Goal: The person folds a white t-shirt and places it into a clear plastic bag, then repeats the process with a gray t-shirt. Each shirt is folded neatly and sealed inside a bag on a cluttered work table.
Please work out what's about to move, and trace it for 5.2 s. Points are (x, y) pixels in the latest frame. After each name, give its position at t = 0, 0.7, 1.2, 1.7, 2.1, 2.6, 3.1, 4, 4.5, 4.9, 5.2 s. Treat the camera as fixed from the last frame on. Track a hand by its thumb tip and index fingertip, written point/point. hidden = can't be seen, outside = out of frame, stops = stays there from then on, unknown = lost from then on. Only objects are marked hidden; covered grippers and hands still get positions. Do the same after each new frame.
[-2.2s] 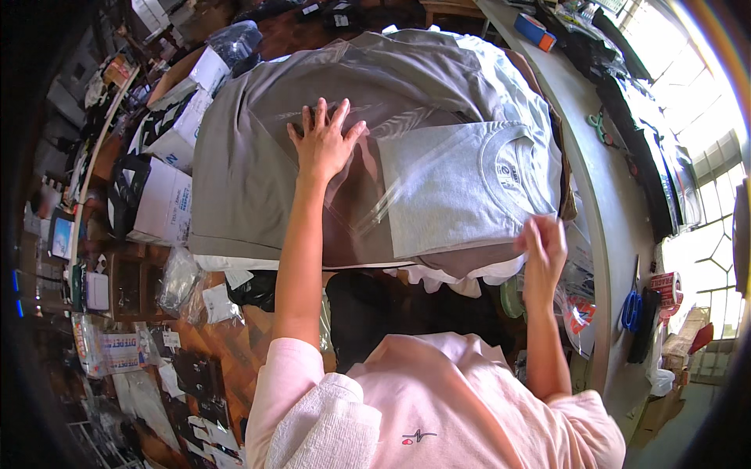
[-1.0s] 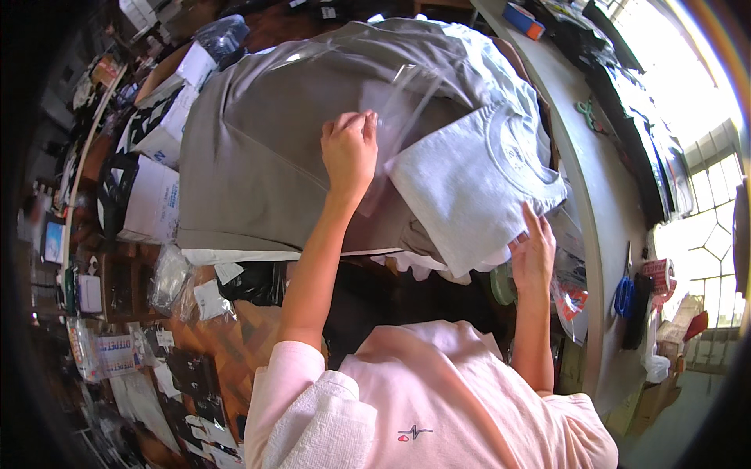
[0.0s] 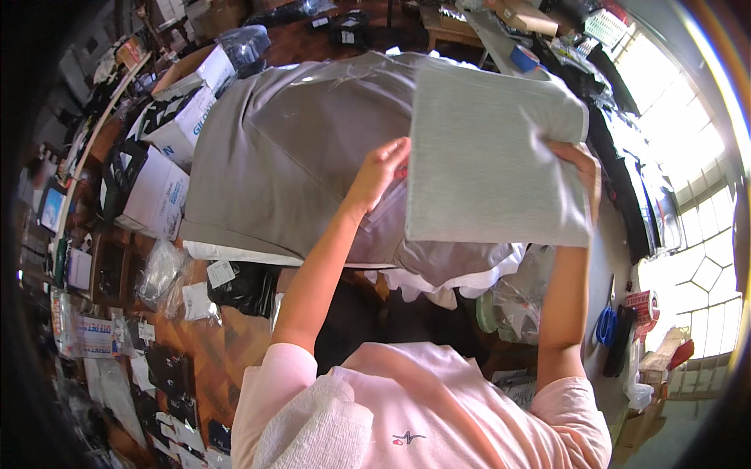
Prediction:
folded white t-shirt: (495, 158) (429, 170) (428, 168) (458, 169) (464, 166) (441, 154) (415, 157) (427, 177) (424, 128) (398, 146) (387, 158)
clear plastic bag: (352, 135) (352, 135) (352, 135) (345, 150) (345, 148) (321, 133) (310, 131) (321, 151) (362, 119) (364, 112) (365, 140)
left hand: (401, 143)/(416, 148) (417, 159)/(412, 139) (438, 139)/(443, 156) (384, 192)/(376, 183) (375, 176)/(370, 175) (361, 135)/(356, 134) (348, 87)/(341, 95) (350, 145)/(362, 137) (358, 148)/(396, 112) (369, 148)/(396, 110) (346, 167)/(378, 139)
right hand: (549, 149)/(543, 131) (431, 172)/(444, 141) (414, 193)/(442, 154) (465, 168)/(478, 148) (474, 169)/(480, 150) (470, 184)/(466, 149) (443, 193)/(429, 159) (473, 198)/(453, 167) (455, 158)/(444, 129) (396, 142)/(418, 119) (437, 157)/(454, 157)

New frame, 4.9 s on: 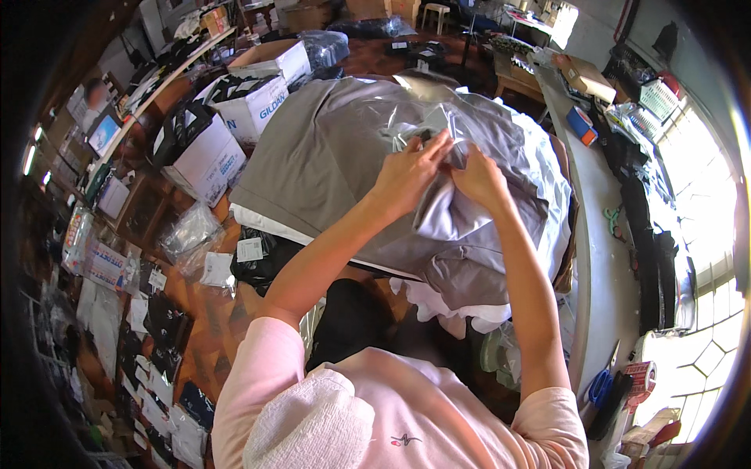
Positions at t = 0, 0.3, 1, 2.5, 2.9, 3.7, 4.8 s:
folded white t-shirt: (448, 176) (436, 185) (444, 186) (437, 190) (433, 190) (439, 187) (441, 188)
clear plastic bag: (428, 135) (423, 160) (421, 156) (409, 165) (403, 164) (407, 164) (410, 156)
left hand: (423, 169)/(454, 142) (399, 182)/(433, 165) (402, 193)/(417, 174) (430, 208)/(424, 179) (434, 209)/(425, 183) (430, 212)/(424, 183) (424, 212)/(427, 182)
right hand: (448, 171)/(470, 156) (480, 194)/(495, 199) (475, 211)/(478, 200) (440, 199)/(426, 175) (426, 195)/(413, 161) (417, 199)/(402, 172) (436, 206)/(412, 185)

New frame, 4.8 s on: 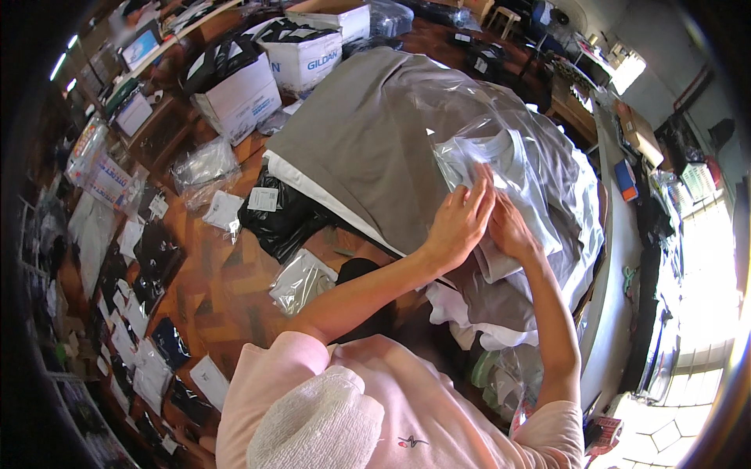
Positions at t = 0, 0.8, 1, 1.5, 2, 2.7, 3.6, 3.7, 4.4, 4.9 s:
folded white t-shirt: (499, 199) (504, 204) (506, 206) (505, 205) (500, 205) (507, 193) (492, 145) (495, 146) (493, 158) (489, 176)
clear plastic bag: (481, 158) (469, 161) (472, 162) (470, 162) (485, 176) (483, 155) (484, 161) (488, 162) (483, 176) (482, 196)
left hand: (476, 218)/(489, 190) (433, 156)/(428, 163) (438, 151)/(432, 164) (440, 148)/(436, 158) (461, 179)/(443, 174) (473, 144)/(484, 158) (462, 157)/(491, 158) (461, 155)/(492, 159) (428, 169)/(430, 179) (456, 163)/(450, 134)
right hand: (485, 215)/(469, 187) (450, 189)/(454, 154) (450, 188)/(451, 156) (449, 186)/(457, 154) (538, 264)/(545, 265) (532, 234)/(527, 228) (502, 174)/(500, 162) (499, 181)/(500, 167) (499, 215)/(492, 200) (559, 206)/(553, 226)

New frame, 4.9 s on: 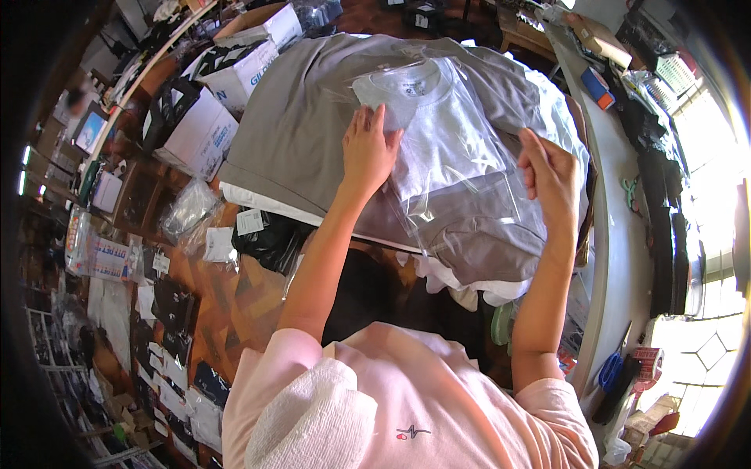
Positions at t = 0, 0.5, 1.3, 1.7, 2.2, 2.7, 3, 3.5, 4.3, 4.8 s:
folded white t-shirt: (434, 129) (438, 137) (438, 137) (438, 137) (438, 137) (438, 137) (438, 137) (438, 137) (435, 140) (482, 119)
clear plastic bag: (444, 150) (433, 151) (446, 160) (448, 162) (447, 161) (447, 165) (442, 172) (441, 174) (439, 159) (484, 99)
thin adhesive backing strip: hidden hidden hidden hidden hidden (522, 263) (550, 369) hidden hidden hidden
left hand: (399, 127)/(382, 100) (381, 163)/(361, 143) (381, 225)/(381, 235) (386, 229)/(394, 238) (385, 230)/(393, 237) (378, 233)/(385, 239) (346, 223)/(354, 224) (339, 214)/(338, 200) (368, 163)/(374, 161) outside
right hand: (517, 137)/(519, 161) (493, 204)/(511, 183) (459, 223)/(460, 215) (400, 245)/(401, 238) (408, 248)/(402, 237) (547, 288)/(547, 290) (556, 371)/(558, 372) (534, 326)/(537, 327) (505, 254)/(513, 200) (613, 85)/(601, 74)

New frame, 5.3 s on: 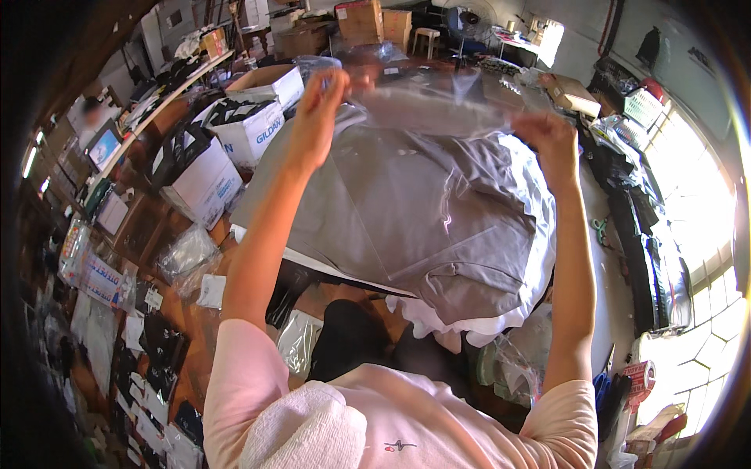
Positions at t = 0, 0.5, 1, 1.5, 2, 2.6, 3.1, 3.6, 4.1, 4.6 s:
folded white t-shirt: (434, 108) (423, 194) (423, 203) (425, 212) (425, 218) (420, 216) (423, 217) (404, 233) (342, 250) (296, 277)
clear plastic bag: (434, 100) (423, 212) (423, 218) (426, 215) (427, 221) (421, 219) (421, 220) (406, 240) (342, 256) (298, 282)
left hand: (339, 83)/(348, 83) (367, 258)/(376, 245) (366, 254)/(368, 246) (368, 255)/(369, 257) (363, 247)/(366, 265) (364, 250)/(350, 239) (384, 233)/(366, 202) (364, 246)/(351, 251) (295, 259)/(299, 259) (240, 303)/(233, 295)
right hand: (514, 130)/(513, 125) (488, 259)/(483, 249) (485, 267)/(481, 257) (493, 248)/(490, 251) (493, 248)/(493, 257) (491, 249)/(499, 244) (440, 265)/(459, 242) (430, 262)/(435, 250) (441, 235)/(443, 213) unknown

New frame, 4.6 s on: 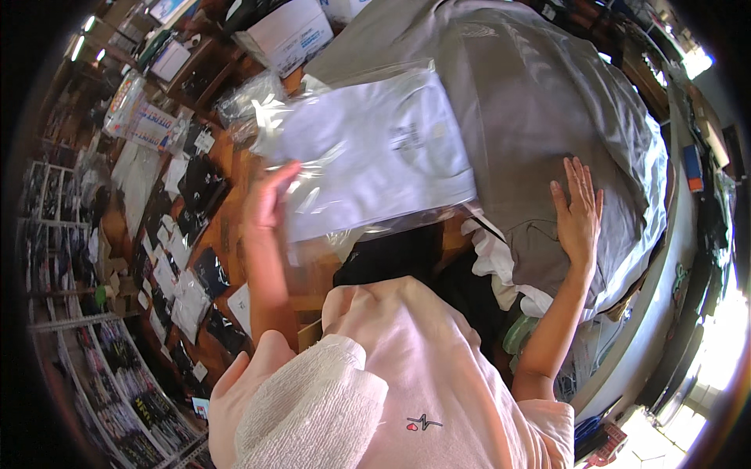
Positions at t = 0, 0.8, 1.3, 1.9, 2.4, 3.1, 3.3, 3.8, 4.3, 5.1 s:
folded white t-shirt: (373, 152) (323, 210) (340, 220) stops
clear plastic bag: (373, 158) (323, 210) (340, 220) stops
clear plastic bag: (522, 94) (522, 94) (522, 94) (524, 115) (627, 234) (655, 329) (663, 320) stops
gray t-shirt: (510, 123) (510, 123) (510, 123) (510, 123) (510, 123) (510, 123) (510, 123) (510, 123) (510, 123) (547, 124)
blue-handled scissors: (589, 425) (589, 425) (589, 425) (589, 425) (589, 425) (589, 425) (587, 422) (615, 393) (622, 396) (622, 396)
left hand: (293, 166)/(288, 154) (299, 224)/(291, 223) (349, 117)/(337, 100) (510, 174)/(522, 154) (475, 132)/(478, 118) (471, 133)/(477, 122) (474, 133)/(480, 122) (465, 147)/(475, 129) (458, 191)/(478, 147) (330, 73)/(335, 51)

